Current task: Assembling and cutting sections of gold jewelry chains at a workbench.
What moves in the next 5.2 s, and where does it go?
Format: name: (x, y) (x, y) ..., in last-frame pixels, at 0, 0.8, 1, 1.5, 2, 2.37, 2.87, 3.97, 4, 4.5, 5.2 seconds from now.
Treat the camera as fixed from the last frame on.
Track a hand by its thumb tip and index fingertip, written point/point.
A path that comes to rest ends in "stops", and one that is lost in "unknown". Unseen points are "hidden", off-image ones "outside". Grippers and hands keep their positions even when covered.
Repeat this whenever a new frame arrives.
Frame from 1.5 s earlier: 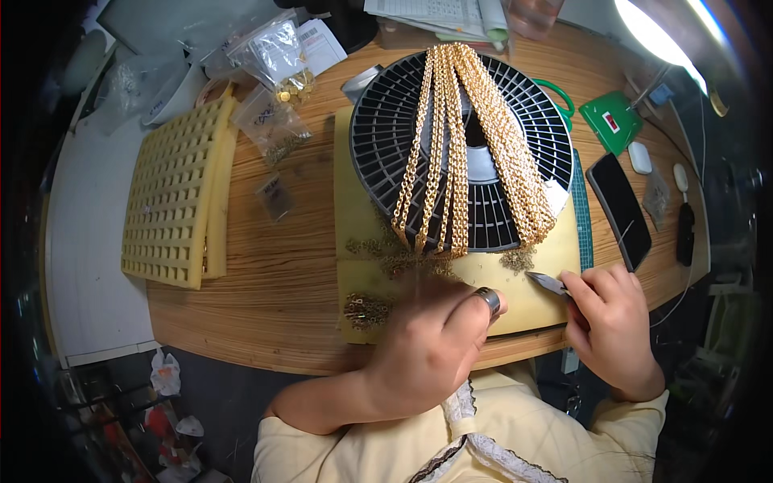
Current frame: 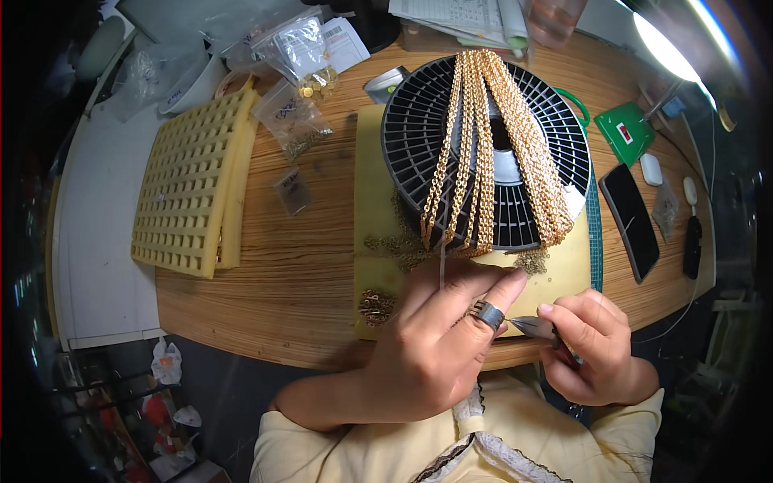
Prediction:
red-handled pliers: (543, 330) (547, 330) (547, 329) (558, 318) (542, 323) (543, 323) (536, 318) (534, 325) (534, 324) (573, 303) (577, 301)
gold chain section: hidden (506, 313) (507, 314) (511, 302) (503, 296) (502, 304) (502, 305) hidden hidden (480, 274) hidden
left hand: (487, 316)/(519, 274) (492, 313)/(506, 284) (494, 315)/(508, 289) (496, 277)/(490, 269) (488, 286)/(488, 271) (488, 298)/(491, 282) (481, 316)/(510, 270) (466, 303)/(474, 258) (469, 303)/(477, 257) (448, 303)/(440, 301) (449, 311)/(446, 307)
right hand: (546, 351)/(540, 307) (548, 353)/(537, 312) (549, 354)/(537, 315) (560, 334)/(560, 291) (550, 342)/(544, 302) (546, 347)/(536, 303) (547, 334)/(542, 290) (546, 349)/(535, 301) (546, 349)/(535, 301) (586, 331)/(583, 290) (594, 328)/(592, 292)

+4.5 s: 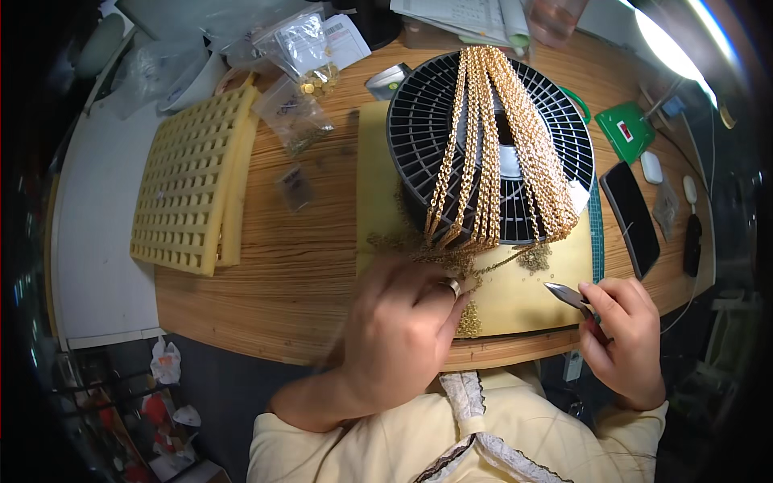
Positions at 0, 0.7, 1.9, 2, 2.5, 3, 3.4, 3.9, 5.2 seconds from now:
red-handled pliers: (575, 299) (579, 297) (547, 329) (545, 330) (538, 324) (545, 329) (549, 325) (539, 331) (545, 330)
left hand: (451, 300)/(443, 297) (452, 309)/(448, 304) (505, 331)/(506, 309) (505, 327)/(514, 300) (481, 313)/(514, 285) (494, 315)/(501, 308) (483, 316)/(505, 312) (479, 315)/(502, 303) (483, 328)/(489, 315)
right hand: (588, 327)/(585, 287) (596, 325)/(594, 289) (562, 343)/(552, 304) (561, 345)/(551, 306) (559, 339)/(551, 304) (554, 350)/(544, 310) (556, 346)/(550, 303) (553, 350)/(543, 312) (550, 352)/(542, 311)

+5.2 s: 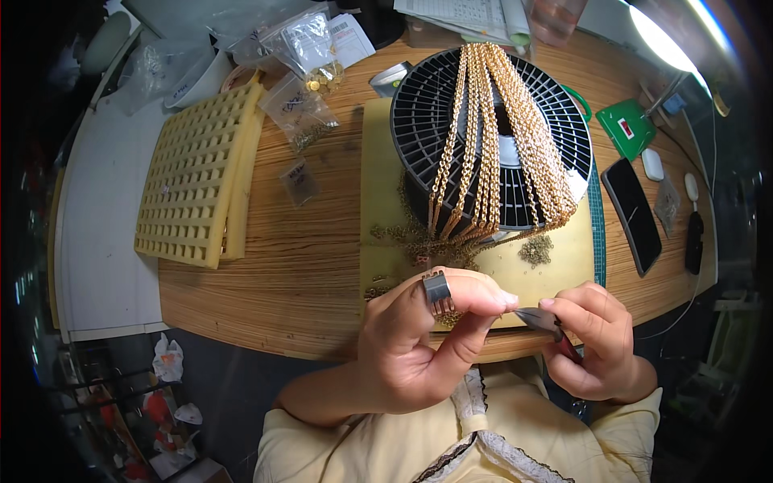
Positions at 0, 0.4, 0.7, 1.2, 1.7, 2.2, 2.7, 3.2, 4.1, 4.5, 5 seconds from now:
red-handled pliers: (546, 322) (542, 322) (548, 323) (560, 314) (558, 308) (542, 312) (541, 309) (540, 307) (546, 307) (543, 309) (547, 314)
gold chain section: (449, 316) (453, 316) (478, 309) (515, 299) (521, 292) (504, 267) stops
right hand: (551, 345)/(543, 302) (548, 347)/(539, 303) (550, 344)/(543, 302) (557, 337)/(553, 293) (560, 327)/(561, 285) (549, 335)/(541, 291) (547, 334)/(537, 286) (555, 324)/(548, 280) (559, 322)/(554, 281) (557, 324)/(550, 281) (551, 340)/(534, 295)

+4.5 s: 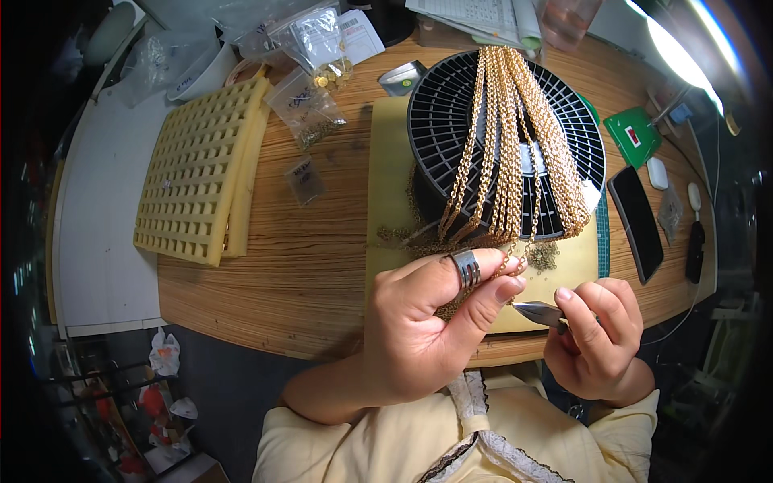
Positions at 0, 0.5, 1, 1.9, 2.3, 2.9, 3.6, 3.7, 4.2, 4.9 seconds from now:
red-handled pliers: (547, 315) (551, 320) (543, 301) (534, 307) (531, 306) (567, 297) (574, 292) (570, 291) (554, 305) (542, 327)
gold chain section: (510, 269) (510, 273) (508, 273) (507, 259) (502, 264) (472, 271) (472, 271) (472, 271) hidden hidden
left hand: (498, 284)/(497, 262) (506, 290)/(505, 273) (495, 293)/(504, 254) (479, 306)/(495, 245) (472, 298)/(483, 238) (444, 314)/(438, 310) (470, 315)/(469, 312) (468, 317)/(480, 307) (484, 311)/(502, 289) (506, 333)/(514, 311)
right hand: (560, 330)/(557, 288) (554, 346)/(539, 302) (559, 315)/(557, 275) (551, 323)/(544, 284) (547, 332)/(537, 284) (585, 324)/(578, 283) (593, 321)/(588, 284) (590, 319)/(585, 281) (579, 327)/(570, 287) (558, 344)/(548, 301)

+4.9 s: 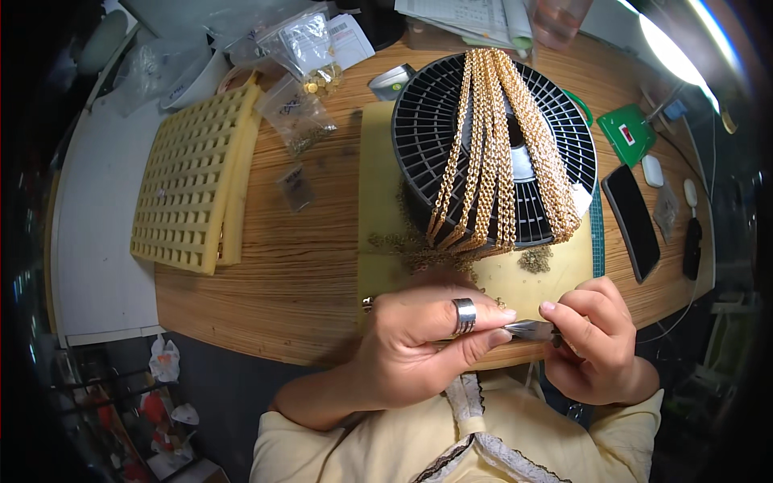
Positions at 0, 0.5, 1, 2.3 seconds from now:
left hand: (500, 337)/(507, 315) (473, 314)/(500, 266) (467, 308)/(492, 289) (519, 270)/(502, 271)

